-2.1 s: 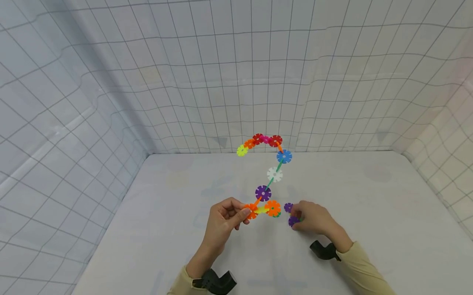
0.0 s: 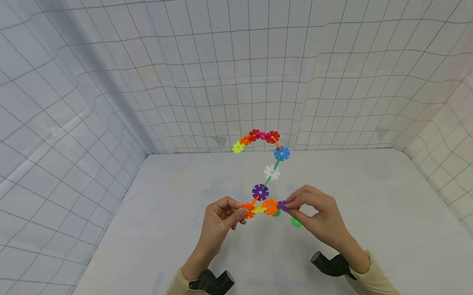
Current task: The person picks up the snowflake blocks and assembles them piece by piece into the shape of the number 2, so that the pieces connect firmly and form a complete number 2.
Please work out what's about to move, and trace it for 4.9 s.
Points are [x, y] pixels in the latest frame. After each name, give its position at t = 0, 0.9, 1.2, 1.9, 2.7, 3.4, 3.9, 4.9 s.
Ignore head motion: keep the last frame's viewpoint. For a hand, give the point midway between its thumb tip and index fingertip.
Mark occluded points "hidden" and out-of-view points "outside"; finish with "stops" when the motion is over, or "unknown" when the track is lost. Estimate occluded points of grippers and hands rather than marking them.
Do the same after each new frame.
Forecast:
multicolored snowflake block assembly: [272, 172] [275, 176] [275, 173] [275, 171] [269, 179] [268, 177] [263, 175] [262, 175]
purple snowflake block: [283, 206] [284, 212] [284, 210] [286, 206] [274, 213] [272, 211] [267, 210] [266, 209]
light green snowflake block: [296, 222] [296, 222] [296, 222] [296, 222] [296, 222] [296, 222] [296, 221] [291, 203]
left hand: [239, 210] [240, 213] [240, 211] [244, 205] [259, 215] [254, 211] [250, 210] [249, 209]
right hand: [280, 212] [277, 215] [279, 213] [280, 207] [270, 219] [286, 209] [291, 222] [283, 204]

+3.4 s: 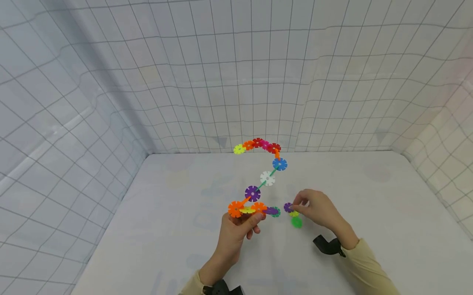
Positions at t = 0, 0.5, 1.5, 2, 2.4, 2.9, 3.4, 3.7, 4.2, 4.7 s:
light green snowflake block: [297, 222] [295, 221] [291, 203] [285, 209] stops
right hand: [285, 209] [290, 223] [282, 205] [276, 210] [274, 213] stops

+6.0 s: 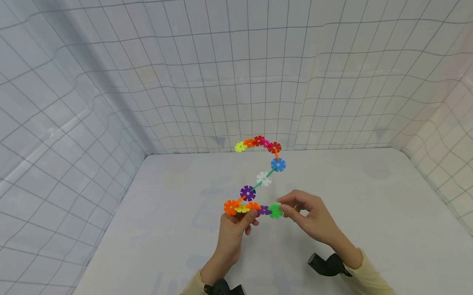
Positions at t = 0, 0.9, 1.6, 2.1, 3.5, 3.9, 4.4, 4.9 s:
multicolored snowflake block assembly: [264, 179] [261, 176] [255, 174] stops
purple snowflake block: hidden [288, 204] [291, 205] [285, 208] [282, 215] stops
right hand: [272, 207] [279, 206] [284, 205] [281, 213] [280, 222] [279, 223] [277, 220] [276, 219]

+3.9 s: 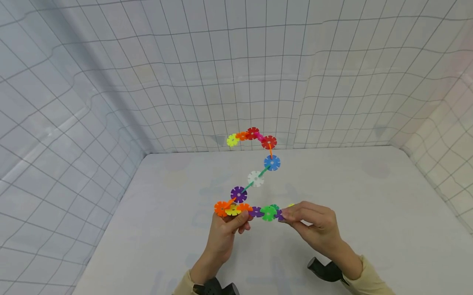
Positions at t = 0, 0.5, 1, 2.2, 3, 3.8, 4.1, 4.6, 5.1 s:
multicolored snowflake block assembly: [256, 179] [256, 178] [255, 177] [246, 185] [236, 179] [238, 179] stops
purple snowflake block: [256, 212] [256, 211] [258, 209] [250, 217] [240, 210] stops
light green snowflake block: [268, 213] [270, 212] [269, 210] [261, 214] [251, 206] stops
purple snowflake block: [281, 216] [282, 214] [280, 212] [271, 218] [264, 209] [265, 211] stops
dark green snowflake block: [275, 207] [275, 207] [275, 207] [275, 207] [275, 207] [276, 210] [279, 212] [283, 203] [283, 212]
left hand: [241, 210] [243, 211] [242, 210] [258, 217] [246, 211] stops
right hand: [278, 222] [277, 220] [276, 218] [267, 221] [271, 204] [267, 213] [269, 214] [277, 201] [277, 211]

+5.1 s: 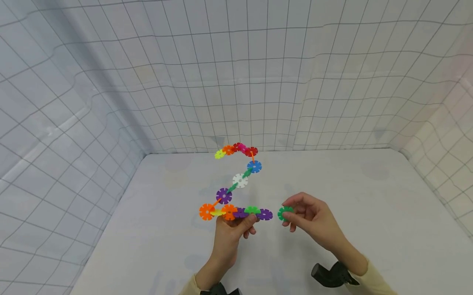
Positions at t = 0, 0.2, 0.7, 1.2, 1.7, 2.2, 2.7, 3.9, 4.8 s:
dark green snowflake block: [285, 213] [284, 216] [281, 217] [279, 220] [280, 221] [279, 219] [276, 215] stops
left hand: [247, 215] [248, 215] [251, 218] [251, 220] [252, 224] [252, 221] [248, 216] stops
right hand: [277, 212] [277, 215] [275, 220] [273, 221] [275, 223] [274, 220] [286, 203] [284, 204] [284, 214]

